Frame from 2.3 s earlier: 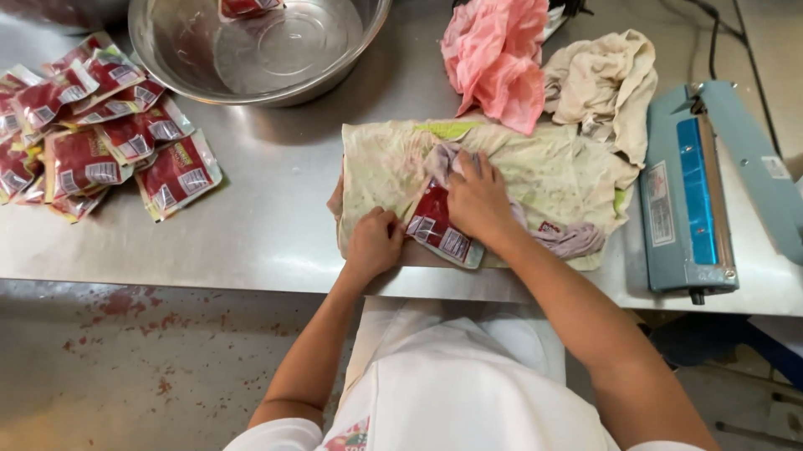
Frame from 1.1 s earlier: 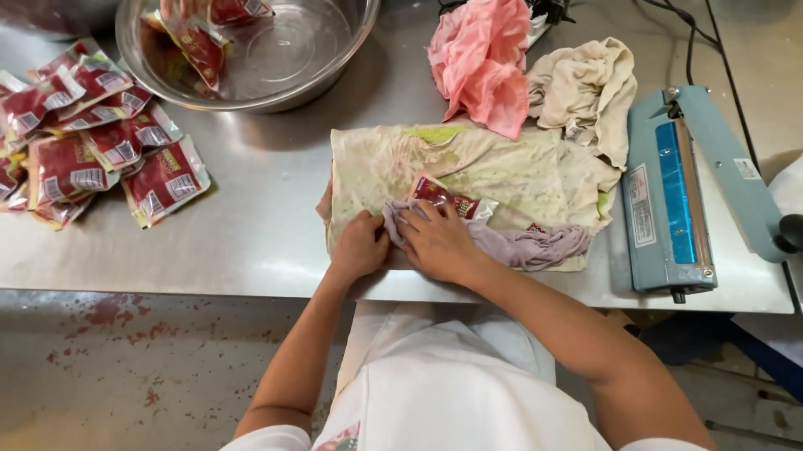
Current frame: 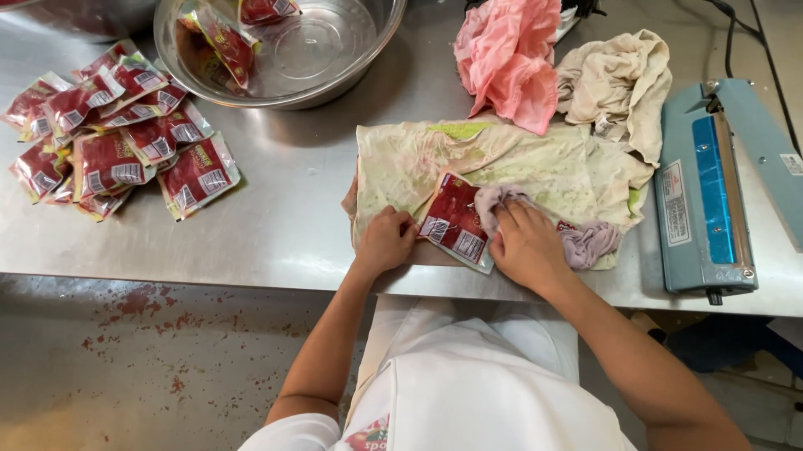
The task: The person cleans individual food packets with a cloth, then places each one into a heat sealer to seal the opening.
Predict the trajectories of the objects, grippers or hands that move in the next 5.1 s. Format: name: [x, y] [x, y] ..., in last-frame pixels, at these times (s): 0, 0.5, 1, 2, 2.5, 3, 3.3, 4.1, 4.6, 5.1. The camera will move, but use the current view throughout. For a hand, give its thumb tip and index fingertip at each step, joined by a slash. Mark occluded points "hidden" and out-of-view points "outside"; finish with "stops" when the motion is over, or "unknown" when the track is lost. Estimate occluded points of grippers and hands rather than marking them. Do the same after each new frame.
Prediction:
lilac wiping cloth: [552, 225] [554, 230] [543, 236] [574, 227] stops
red food packet: [458, 223] [461, 223] [461, 222] [465, 221] [458, 225] [453, 221] [459, 224] [116, 166] [57, 159] [10, 161]
left hand: [417, 229]/[410, 231] [417, 230]/[408, 235] [417, 230]/[406, 235] [414, 225]/[409, 228] [430, 208]/[427, 190] [479, 236]/[482, 199] [444, 203]/[430, 190] [84, 174]/[84, 172] [10, 180]/[9, 170] [190, 23]/outside
right hand: [494, 239]/[494, 209] [504, 239]/[507, 223] [494, 261]/[483, 236] [532, 201]/[533, 188] [535, 226]/[538, 208] [538, 223]/[538, 204] [538, 223]/[540, 203] [544, 220]/[547, 202] [549, 218]/[551, 202] [545, 217]/[544, 201]

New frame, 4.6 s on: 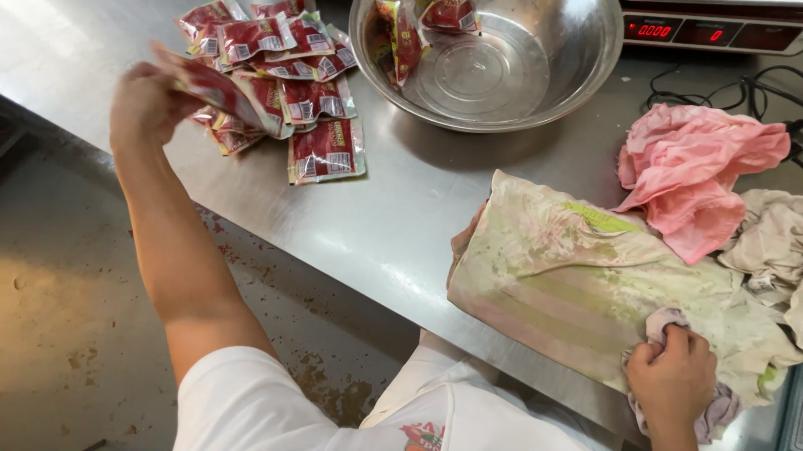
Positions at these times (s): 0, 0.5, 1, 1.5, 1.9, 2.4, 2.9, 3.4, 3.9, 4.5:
lilac wiping cloth: [681, 373] [689, 379] [697, 375] [745, 370] [745, 370] [745, 370] [745, 370] [712, 371] [646, 318] [595, 339]
red food packet: [223, 91] [183, 75] [183, 75] [183, 75] [183, 75] [183, 75] [183, 75] [183, 75] [183, 75] hidden
red food packet: [401, 40] [401, 40] [442, 14] [622, 281] [609, 326] [604, 331] [592, 332] [602, 328] [579, 322] [580, 344]
left hand: [185, 99]/[187, 89] [390, 13]/outside outside [621, 259]/[637, 256] [597, 327]/[603, 307] [571, 304]/[573, 308] [554, 302]/[556, 303] [567, 291]/[566, 295] [579, 296]/[570, 295] [574, 304]/[561, 319]
right hand: [659, 352]/[667, 337] [658, 352]/[663, 335] [720, 348]/[745, 345] [667, 287]/[680, 281] [655, 350]/[654, 349] [668, 357]/[666, 358] [649, 359]/[649, 362] [700, 345]/[754, 336] [645, 331]/[686, 318] [596, 339]/[585, 314]

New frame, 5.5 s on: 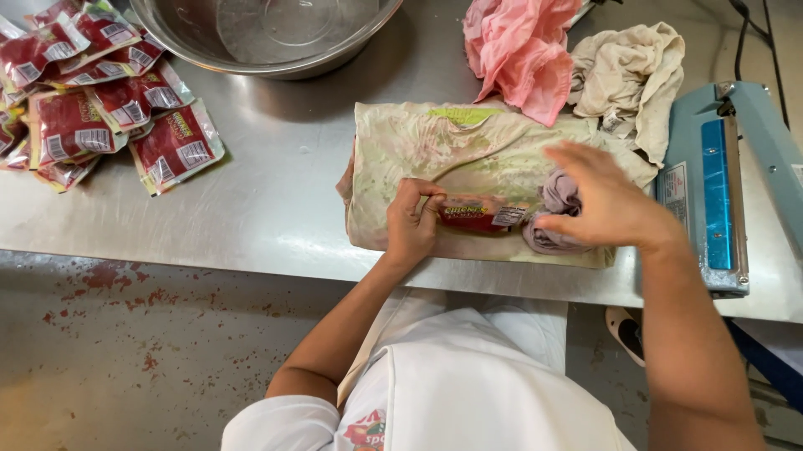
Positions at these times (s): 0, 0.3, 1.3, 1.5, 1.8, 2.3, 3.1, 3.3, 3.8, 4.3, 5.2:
lilac wiping cloth: [556, 210] [594, 178] stops
red food packet: [483, 213] [506, 199] [682, 178] [684, 177] [675, 180] [674, 180] [678, 180] [675, 180] [674, 182] [673, 181] [533, 182]
blue-grey heat sealer lever with black knob: [774, 165] [774, 165] [774, 165] [774, 165] [765, 180] [760, 176] [771, 175] [756, 177] [749, 184] [743, 187] [779, 176]
left hand: [437, 192]/[441, 193] [446, 185]/[459, 168] [664, 186]/[650, 168] [659, 189]/[652, 168] [656, 189]/[649, 168] [657, 181]/[652, 168] [660, 184]/[650, 168] [660, 182]/[652, 166] [663, 185]/[656, 169] [666, 185]/[656, 169] [520, 182]/[515, 150]
right hand: [541, 217]/[545, 156] [539, 194]/[542, 205] outside outside [768, 251]/[770, 228] [765, 259]/[764, 239] [800, 246]/[786, 227] [779, 251]/[768, 235] [770, 258]/[758, 243] [771, 258]/[755, 243] [586, 217]/[609, 184]

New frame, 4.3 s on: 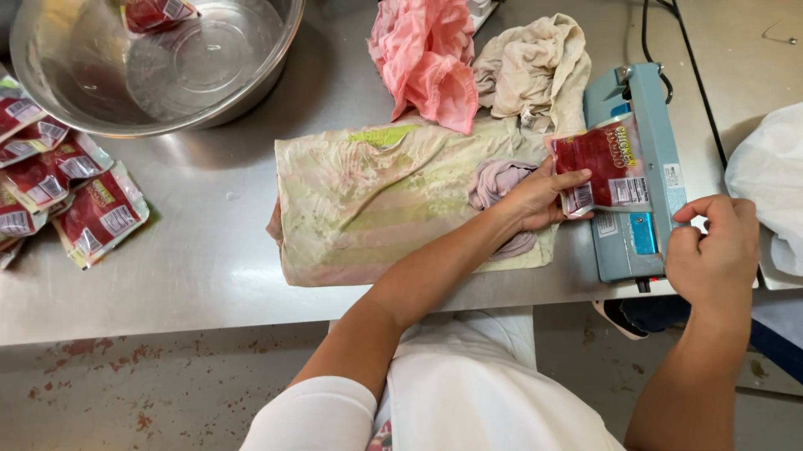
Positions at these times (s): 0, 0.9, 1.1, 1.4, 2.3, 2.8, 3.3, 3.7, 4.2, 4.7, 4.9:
lilac wiping cloth: [499, 188] [499, 188] [496, 203] [487, 198] [379, 197] [387, 179] [369, 175] [477, 201] [469, 200] [493, 225] [493, 224]
red food packet: [601, 169] [460, 192] [416, 217] [413, 218] [422, 213] [400, 228] [407, 226] [413, 217] [409, 217] [403, 211] [406, 211]
blue-grey heat sealer lever with black knob: [660, 169] [699, 140] stops
left hand: [592, 175]/[586, 158] [441, 197]/[437, 163] [391, 216]/[367, 177] [362, 229]/[349, 230] [354, 235]/[354, 238] [352, 235]/[352, 238] [353, 235]/[353, 236] [357, 239]/[352, 244] [360, 244]/[349, 251] [424, 250]/[421, 233] [432, 246]/[431, 240]
right hand: [698, 236]/[683, 223] [509, 224]/[526, 188] [486, 214]/[510, 168] [504, 196]/[495, 166] [365, 251]/[371, 232] [389, 198]/[387, 188] [376, 214]/[376, 202] [479, 179]/[489, 182] [429, 206]/[443, 194] [485, 259]/[475, 235] [488, 252]/[484, 225]

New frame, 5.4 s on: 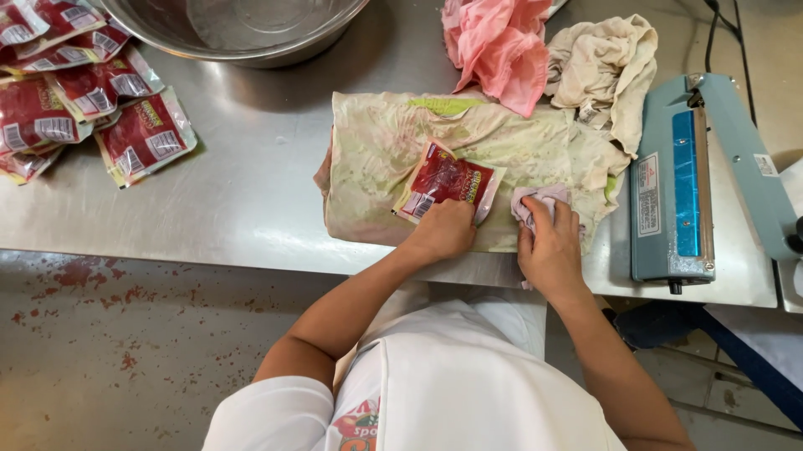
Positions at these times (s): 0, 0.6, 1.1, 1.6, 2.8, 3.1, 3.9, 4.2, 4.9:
lilac wiping cloth: [540, 210] [535, 206] [527, 210] [532, 217] [529, 203] [527, 199] [550, 226] stops
red food packet: [448, 187] [443, 184] [448, 185] [217, 143] [21, 61] outside stops
red food packet: hidden hidden hidden hidden outside outside [457, 185] [464, 193] [459, 199]
left hand: [467, 225]/[462, 223] [470, 218]/[465, 226] [470, 236]/[467, 231] [118, 82]/[128, 84] outside outside [441, 193]/[441, 171] [447, 201]/[447, 185] [408, 180]/[415, 183]
right hand: [524, 229]/[524, 203] [508, 230]/[492, 222] [505, 195]/[498, 183] [542, 195]/[543, 173] [527, 207]/[530, 186] [524, 199]/[536, 174] [487, 175]/[487, 175] [497, 187]/[497, 188] [505, 197]/[507, 198]

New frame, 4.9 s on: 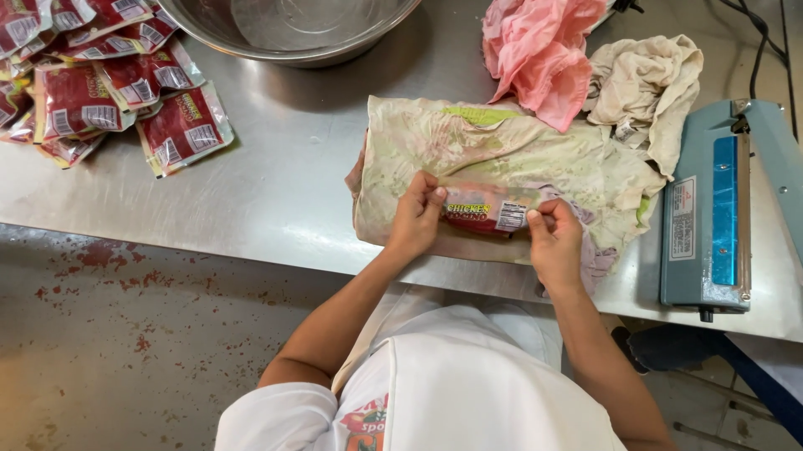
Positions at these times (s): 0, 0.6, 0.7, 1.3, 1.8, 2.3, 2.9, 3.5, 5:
lilac wiping cloth: [581, 238] [592, 239] [560, 228] [451, 224] [482, 233] [556, 219] [560, 188] stops
red food packet: [486, 210] [487, 204] [483, 205] [486, 220] [469, 213] [493, 216] [596, 245] [698, 204] [685, 199]
blue-grey heat sealer lever with black knob: [779, 169] [779, 169] [779, 169] [779, 169] [779, 169] [779, 169] [779, 169] [779, 169] [764, 199]
left hand: [438, 189]/[444, 192] [447, 180]/[445, 183] [447, 179]/[446, 182] [447, 194]/[434, 202] [458, 201]/[450, 205] [452, 198]/[449, 200] [536, 238]/[574, 232] [686, 202]/[670, 190] [663, 194]/[662, 184]
right hand: [533, 211]/[535, 213] [589, 239]/[591, 199] [556, 228]/[559, 183] [455, 214]/[452, 184] [509, 228]/[498, 200] [556, 222]/[553, 164] [657, 258]/[656, 263] [789, 211]/[784, 217] [776, 276]/[787, 253]

